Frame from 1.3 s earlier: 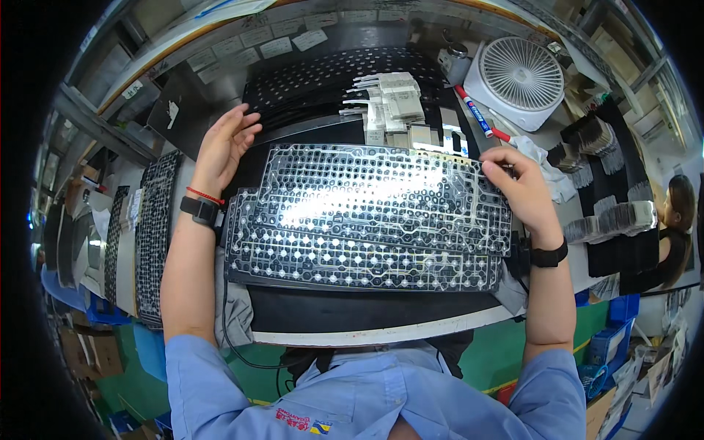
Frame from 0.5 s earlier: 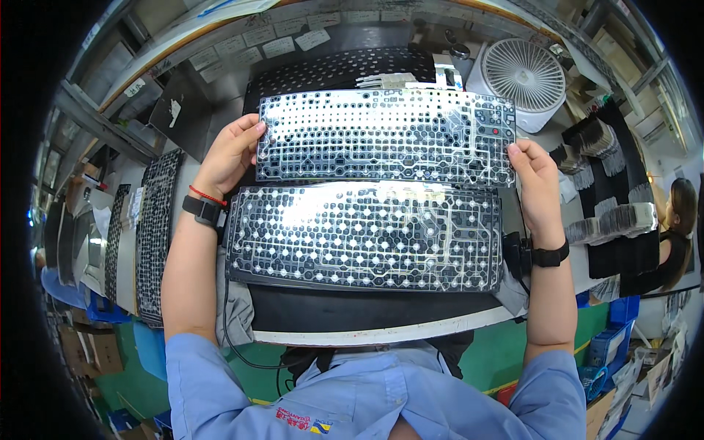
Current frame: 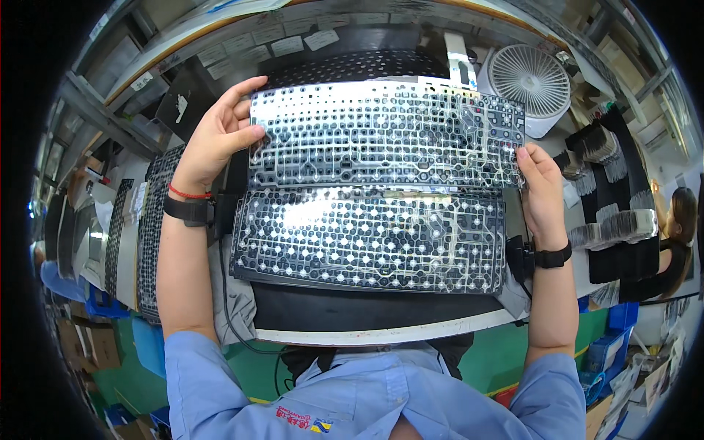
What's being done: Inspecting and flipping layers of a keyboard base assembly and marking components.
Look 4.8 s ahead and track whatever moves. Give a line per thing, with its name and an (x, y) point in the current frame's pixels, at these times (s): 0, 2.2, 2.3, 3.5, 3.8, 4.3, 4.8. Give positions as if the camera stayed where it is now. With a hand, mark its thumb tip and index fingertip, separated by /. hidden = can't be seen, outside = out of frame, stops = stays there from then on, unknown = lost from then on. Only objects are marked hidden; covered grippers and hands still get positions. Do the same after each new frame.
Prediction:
keyboard membrane sheet with black backing: (387, 134) (384, 155) (385, 155) (396, 125) (399, 142) (353, 78) (353, 78)
right hand: (522, 150)/(510, 150) (513, 151)/(503, 148) (515, 152)/(504, 149) (532, 152)/(520, 152) (513, 162)/(516, 142) (486, 212)/(483, 170) (481, 207)/(476, 181)

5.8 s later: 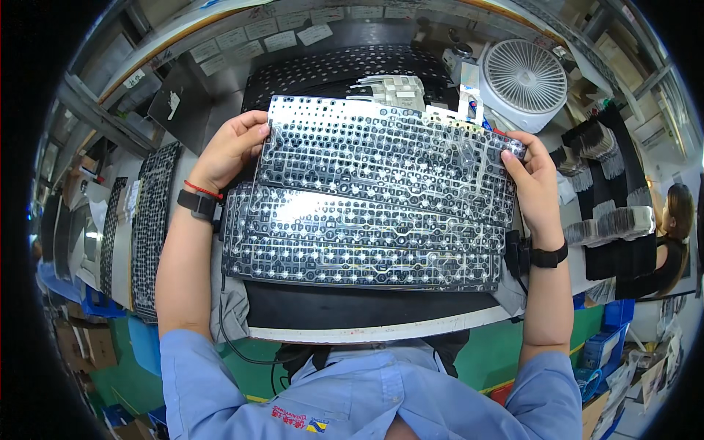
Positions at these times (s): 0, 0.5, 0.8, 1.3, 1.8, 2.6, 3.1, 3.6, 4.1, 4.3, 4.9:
keyboard membrane sheet with black backing: (387, 161) (387, 125) (383, 129) (393, 133) (396, 99) (381, 164) (377, 154) (379, 123) (376, 180) (373, 122) (420, 63)
keyboard membrane sheet with black backing: (372, 225) (372, 225) (372, 225) (372, 225) (372, 225) (372, 225) (372, 225) (372, 225) (372, 225) (372, 225) (396, 208)
left hand: (267, 126)/(281, 122) (256, 112)/(263, 106) (243, 109)/(249, 98) (270, 123)/(278, 123) (258, 112)/(271, 113) (262, 122)/(272, 110) (259, 122)/(267, 109) (236, 108)/(245, 99) (249, 114)/(257, 120) (242, 104)/(253, 106) (219, 95)/(233, 85)
right hand: (505, 153)/(504, 134) (517, 146)/(507, 141) (531, 146)/(523, 134) (517, 152)/(530, 120) (513, 158)/(517, 132) (508, 167)/(504, 152) (497, 185)/(487, 158) (511, 171)/(521, 162) (541, 149)/(543, 146) (535, 149)/(537, 145) (479, 185)/(482, 168)

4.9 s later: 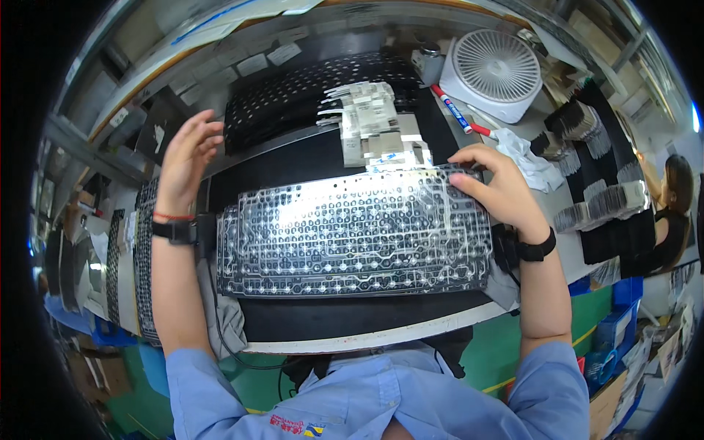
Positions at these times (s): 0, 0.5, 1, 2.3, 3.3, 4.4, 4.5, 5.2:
keyboard membrane sheet with black backing: (361, 218) (371, 219) (379, 222) (378, 222) (378, 223) (377, 214) (374, 219) (372, 221)
left hand: (198, 125)/(211, 113) (345, 126)/(357, 84) (371, 117)/(369, 66) (365, 106)/(365, 70) (358, 63)/(356, 62) (397, 240)/(380, 259) (406, 308)/(385, 316) (347, 61)/(348, 47)
right hand: (455, 183)/(457, 165) (459, 168)/(459, 160) (455, 169)/(457, 159) stops

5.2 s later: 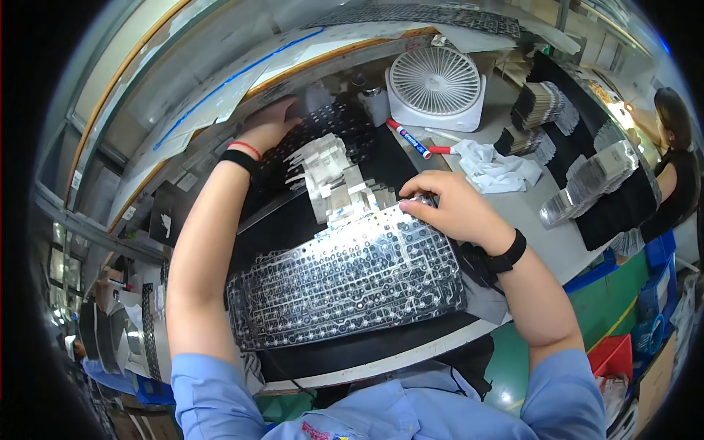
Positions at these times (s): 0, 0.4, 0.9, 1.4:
keyboard membrane sheet with black backing: (352, 266) (359, 265) (364, 263) (367, 261)
left hand: (303, 125)/(302, 111) (328, 86)/(323, 79) (325, 86)/(326, 80) (336, 74)/(330, 64)

